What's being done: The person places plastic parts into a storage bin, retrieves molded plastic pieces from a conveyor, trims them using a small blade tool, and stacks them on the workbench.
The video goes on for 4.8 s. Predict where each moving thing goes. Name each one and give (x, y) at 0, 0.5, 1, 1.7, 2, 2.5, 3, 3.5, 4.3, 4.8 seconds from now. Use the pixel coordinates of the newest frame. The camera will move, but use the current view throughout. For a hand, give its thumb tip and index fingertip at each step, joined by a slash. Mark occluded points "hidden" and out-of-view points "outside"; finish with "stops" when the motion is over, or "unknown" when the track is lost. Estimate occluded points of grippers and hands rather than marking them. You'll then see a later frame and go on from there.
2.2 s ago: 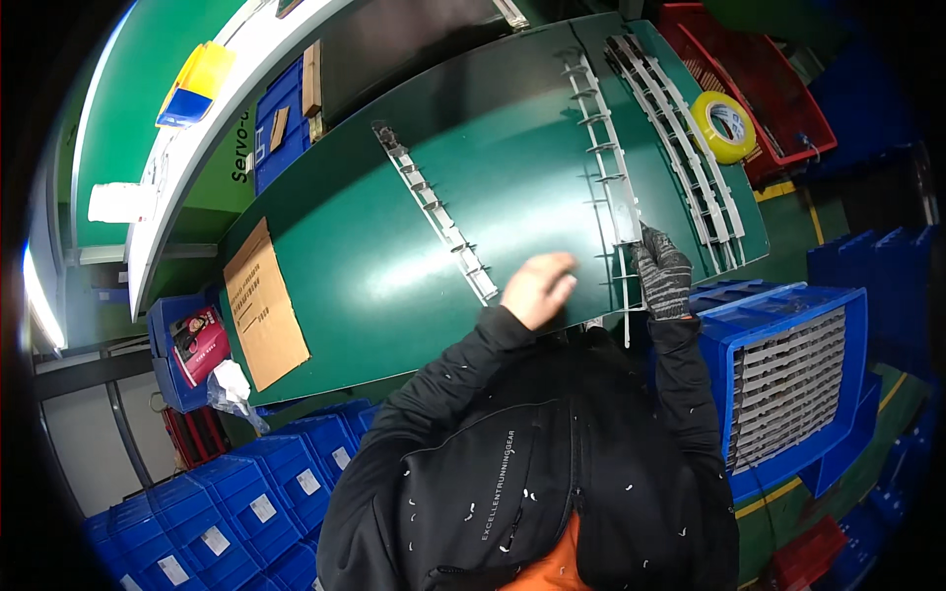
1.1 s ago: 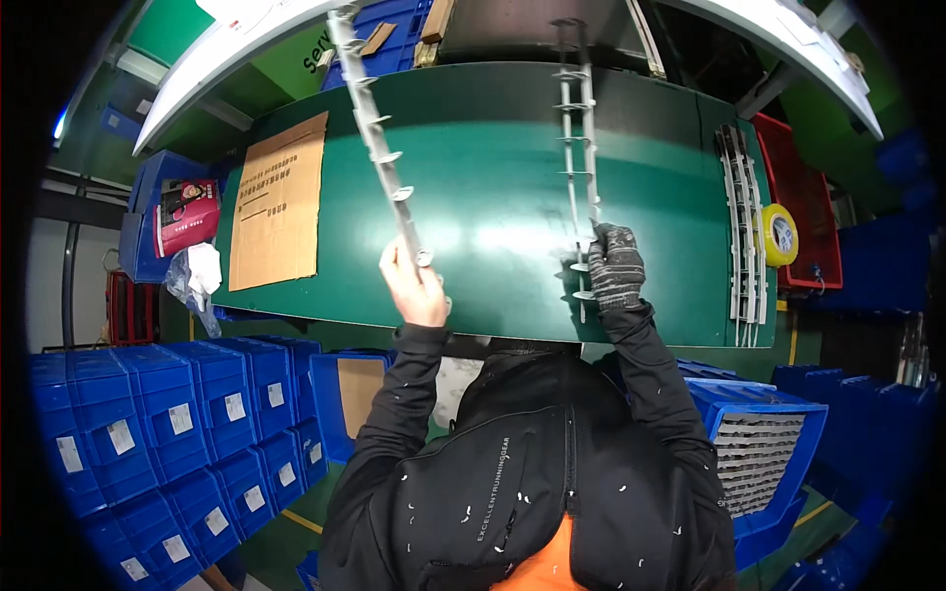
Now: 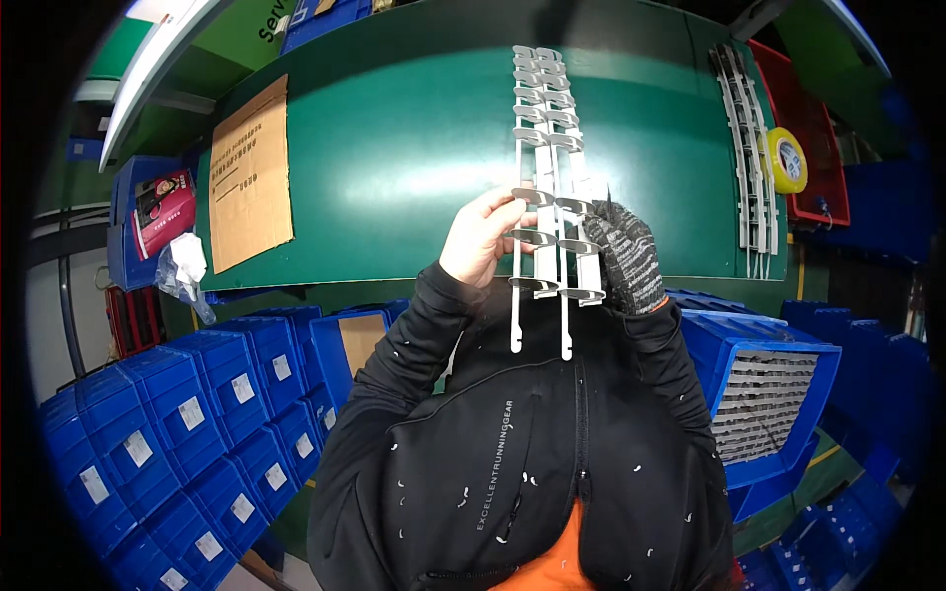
long gray ribbed plastic part: (532, 185) (534, 172) (539, 147) (611, 112) (682, 136) (720, 143) (728, 152) stops
long gray ribbed plastic part: (571, 185) (597, 166) (550, 151) (616, 115) (685, 139) (726, 145) (736, 152) stops
left hand: (519, 202)/(532, 188) (519, 198)/(532, 185) (539, 212)/(538, 210) (631, 116)/(607, 105) (719, 125)/(696, 115) (760, 137)/(733, 122) (611, 110)/(601, 80) (577, 112)/(573, 82) unknown
right hand: (587, 222)/(578, 215) (624, 202)/(613, 193) (557, 212)/(574, 187) (653, 198)/(665, 180) (688, 237)/(695, 224) (694, 234)/(695, 223) (699, 215)/(695, 223) (685, 213)/(681, 217) (689, 206)/(683, 214) (688, 234)/(682, 238)

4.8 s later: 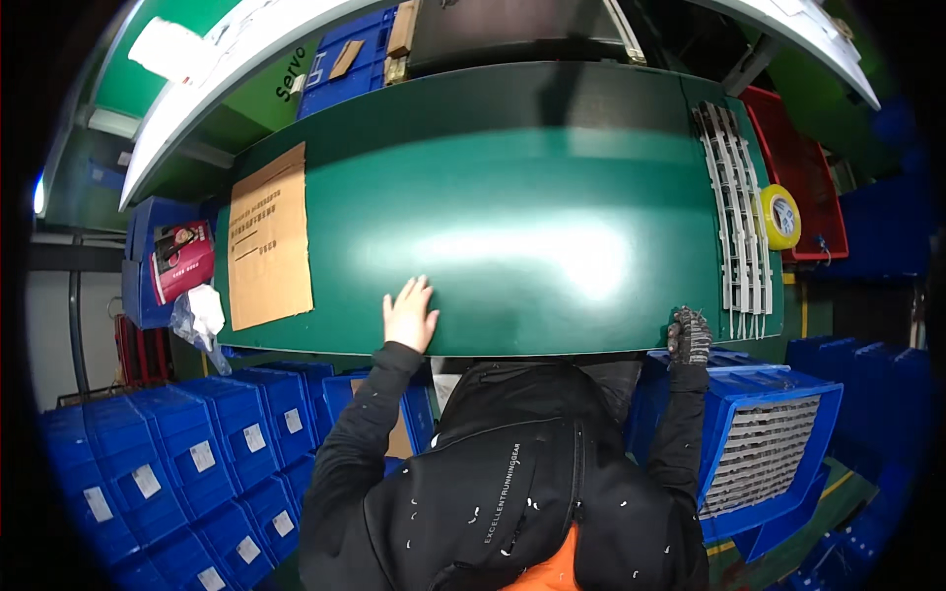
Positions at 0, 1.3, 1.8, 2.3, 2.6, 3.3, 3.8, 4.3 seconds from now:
left hand: (435, 314)/(428, 289) (546, 281)/(541, 257) (498, 331)/(485, 310) (404, 295)/(398, 286) (457, 154)/(456, 137) (465, 15)/outside (599, 21)/(595, 7) (564, 137)/(558, 130)
right hand: (683, 311)/(678, 314) (690, 308)/(687, 309) (688, 304)/(683, 307) (693, 308)/(689, 309) (682, 303)/(680, 302) (700, 285)/(692, 283) (704, 265)/(695, 272) (703, 289)/(685, 285)

